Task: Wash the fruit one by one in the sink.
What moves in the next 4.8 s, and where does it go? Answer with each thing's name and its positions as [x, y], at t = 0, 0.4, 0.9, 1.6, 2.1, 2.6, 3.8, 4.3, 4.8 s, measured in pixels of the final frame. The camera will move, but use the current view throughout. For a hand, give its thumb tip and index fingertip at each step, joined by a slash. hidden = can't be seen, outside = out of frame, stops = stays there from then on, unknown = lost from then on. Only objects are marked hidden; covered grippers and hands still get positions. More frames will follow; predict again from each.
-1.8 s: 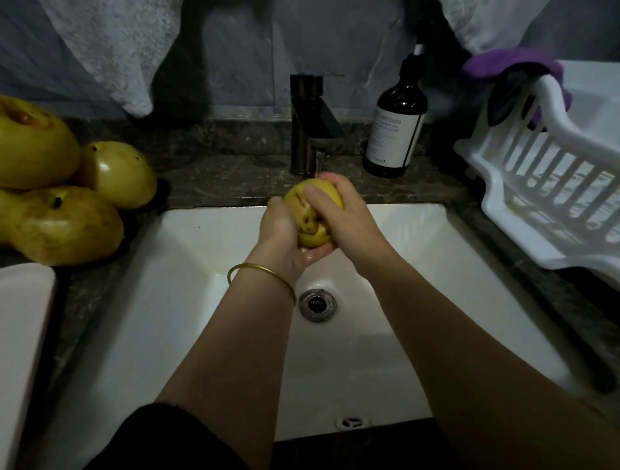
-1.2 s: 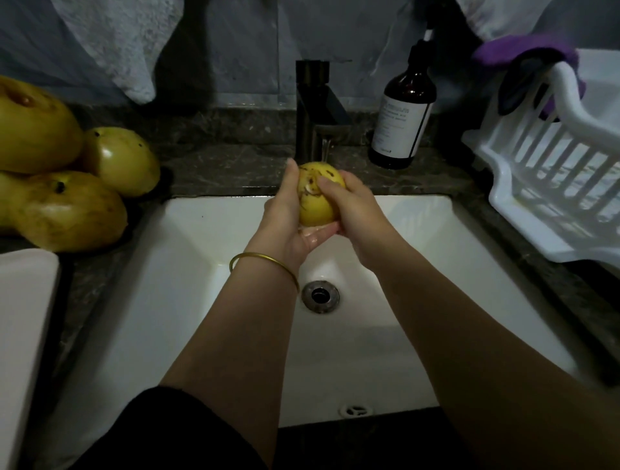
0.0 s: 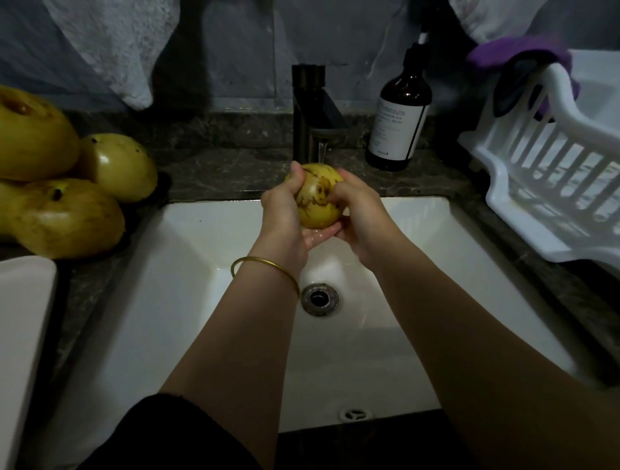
yellow pear with dark scars: [317, 196] [321, 204] [321, 202] [321, 204] [326, 204] [314, 207] [316, 224] [314, 223] [312, 211]
left hand: [300, 165]/[314, 183] [329, 168]/[326, 193] [290, 172]/[317, 195] [285, 170]/[325, 196] [321, 170]/[343, 210] [315, 175]/[311, 206] [309, 191]/[308, 224] [314, 185]/[311, 221] [317, 185]/[299, 206]
right hand: [325, 196]/[326, 169] [338, 167]/[334, 163] [309, 180]/[316, 161] [318, 168]/[317, 164] [335, 163]/[330, 159] [344, 183]/[326, 198] [346, 42]/[335, 61] [341, 263]/[352, 223] [274, 239]/[318, 171]

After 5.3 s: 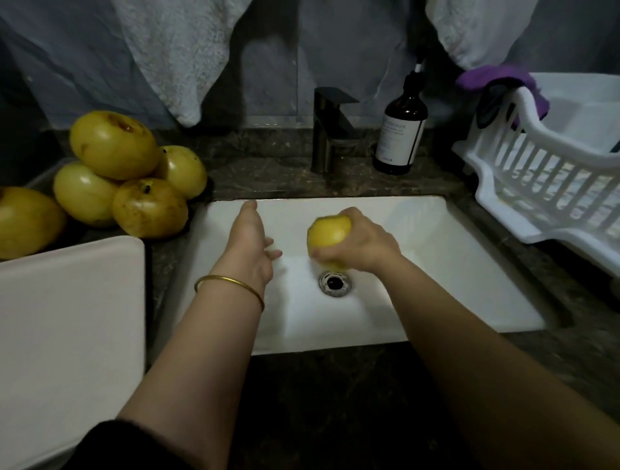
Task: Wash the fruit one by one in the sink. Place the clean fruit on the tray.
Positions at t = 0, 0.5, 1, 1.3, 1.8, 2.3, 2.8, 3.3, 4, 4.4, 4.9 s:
yellow pear with dark scars: [331, 241] [323, 227] [342, 232] [341, 207] [326, 229] [296, 205] [205, 233] [139, 249] [17, 296] outside outside
pale pink tray: [53, 344] [53, 344] [53, 344] [53, 344] [53, 344] [53, 344] [53, 344] [53, 344] [53, 344] [21, 352] [53, 361]
left hand: [254, 203]/[262, 218] [286, 241]/[263, 209] [287, 228]/[280, 228] [289, 244]/[277, 223] [289, 228]/[282, 222] [224, 198]/[232, 181] [48, 225]/[72, 217] [66, 296]/[90, 301] [22, 267]/[35, 252] outside outside
right hand: [308, 251]/[338, 215] [299, 233]/[332, 199] [318, 234]/[354, 208] [323, 197]/[343, 202] [304, 231]/[328, 217] [260, 207]/[308, 169] [158, 242]/[229, 194] [83, 240]/[162, 215] outside/[23, 239] [138, 275]/[147, 265] [168, 285]/[181, 247]

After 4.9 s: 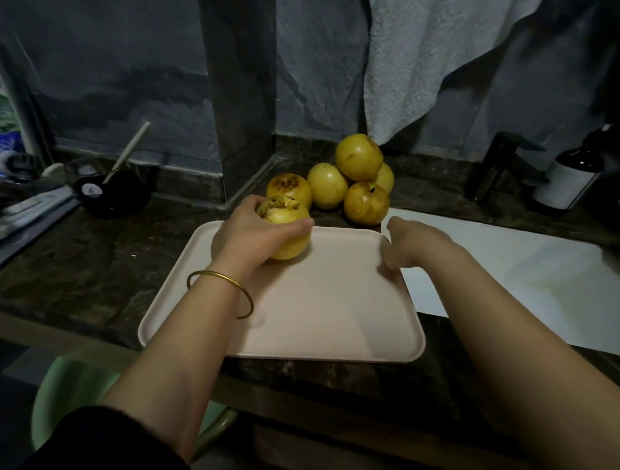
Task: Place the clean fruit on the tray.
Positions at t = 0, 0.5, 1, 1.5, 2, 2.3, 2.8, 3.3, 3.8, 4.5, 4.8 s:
yellow pear with dark scars: [284, 228] [259, 225] [219, 220] [217, 216] [215, 219] [216, 219] [218, 219] [220, 218] [213, 218] stops
orange-yellow pear with brown end: [289, 191] [289, 191] [289, 191] [289, 191] [289, 191] [289, 191] [286, 194] [282, 183] [289, 180] [235, 263] [198, 275]
left hand: [319, 218]/[277, 203] [281, 218]/[261, 206] [160, 182]/[195, 193] [175, 178]/[202, 186] [170, 181]/[196, 188] [182, 176]/[192, 182] [223, 202]/[205, 182] [227, 201]/[207, 181] [204, 199]/[185, 174] [173, 203]/[191, 202] [169, 202]/[189, 209]
right hand: [387, 258]/[391, 235] [244, 260]/[256, 195] [198, 248]/[218, 184] [197, 251]/[232, 177] [197, 232]/[240, 187] [277, 183]/[298, 168] [264, 212]/[297, 168] [266, 202]/[292, 157] [266, 196]/[302, 156] [218, 302]/[232, 225] [179, 322]/[195, 232]

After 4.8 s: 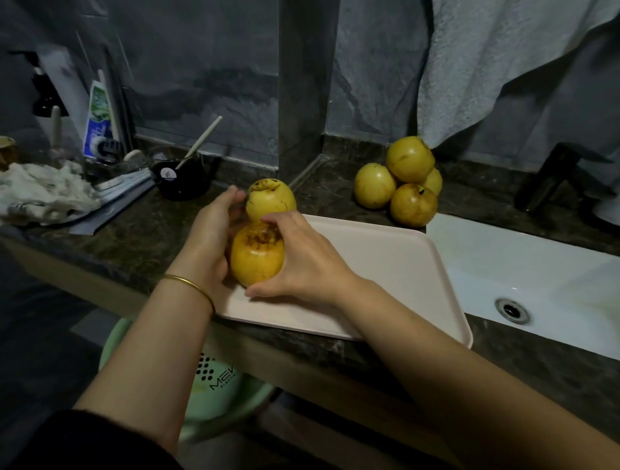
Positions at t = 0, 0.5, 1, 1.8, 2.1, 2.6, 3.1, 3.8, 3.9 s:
golden pear with brown streaks: [410, 160] [410, 160] [410, 160] [407, 159] [409, 153] [351, 182] [330, 215] [332, 225] [331, 224]
left hand: [239, 187]/[255, 195] [249, 198]/[258, 199] [299, 190]/[291, 173] [288, 204]/[281, 171] stops
right hand: [244, 293]/[260, 216] [243, 287]/[259, 205] [356, 210]/[348, 189] [383, 164]/[403, 132] [386, 159]/[406, 128] [343, 152]/[355, 161] [316, 193]/[323, 199] [335, 191]/[344, 207] [338, 191]/[346, 192]

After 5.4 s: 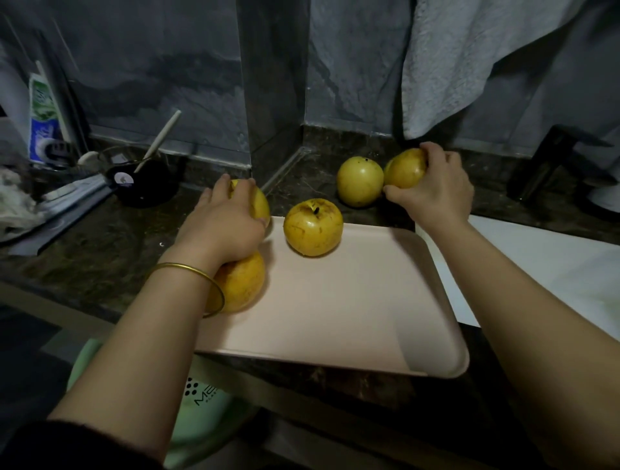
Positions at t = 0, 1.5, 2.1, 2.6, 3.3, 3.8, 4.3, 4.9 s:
brownish pear with dark stem: [415, 172] [304, 283] [310, 282] stops
pale yellow-green pear: [359, 181] [359, 181] [359, 181] [357, 178] [387, 156] [384, 216] [383, 232] [385, 230]
left hand: [265, 214]/[250, 170] [266, 217]/[249, 171] [270, 217]/[251, 171] [277, 219]/[252, 169] [273, 220]/[250, 170] [274, 220]/[250, 170] [273, 219]/[249, 171] [277, 222]/[249, 169]
right hand: [386, 186]/[424, 142] [309, 339]/[284, 243] [371, 194]/[380, 166] [343, 198]/[362, 156] [376, 131]/[401, 141] [365, 229]/[384, 178] [365, 263]/[374, 191] [398, 168]/[431, 136]

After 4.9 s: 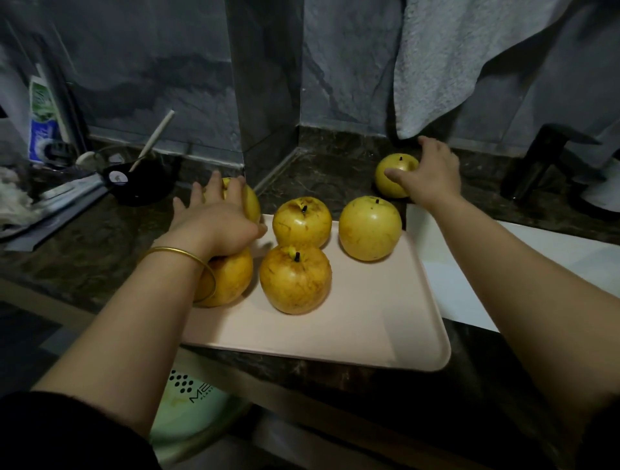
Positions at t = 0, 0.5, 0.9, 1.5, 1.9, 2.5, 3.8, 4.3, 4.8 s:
pale yellow pear with dark specks: [397, 175] [396, 174] [396, 174] [393, 123] [378, 265] [372, 283] [381, 284] stops
left hand: [267, 219]/[240, 168] [267, 219]/[239, 169] [266, 219]/[238, 167] [265, 220]/[240, 170] [264, 217]/[241, 174] [238, 191]/[231, 162] [366, 264]/[348, 273] [363, 267]/[355, 270] [357, 263]/[346, 254]
right hand: [388, 167]/[421, 134] [373, 188]/[406, 143] [379, 188]/[408, 153] [368, 122]/[408, 83] [352, 291]/[373, 220] [363, 330]/[374, 242] [427, 242]/[432, 262] [461, 233]/[467, 276] [458, 235]/[467, 279]

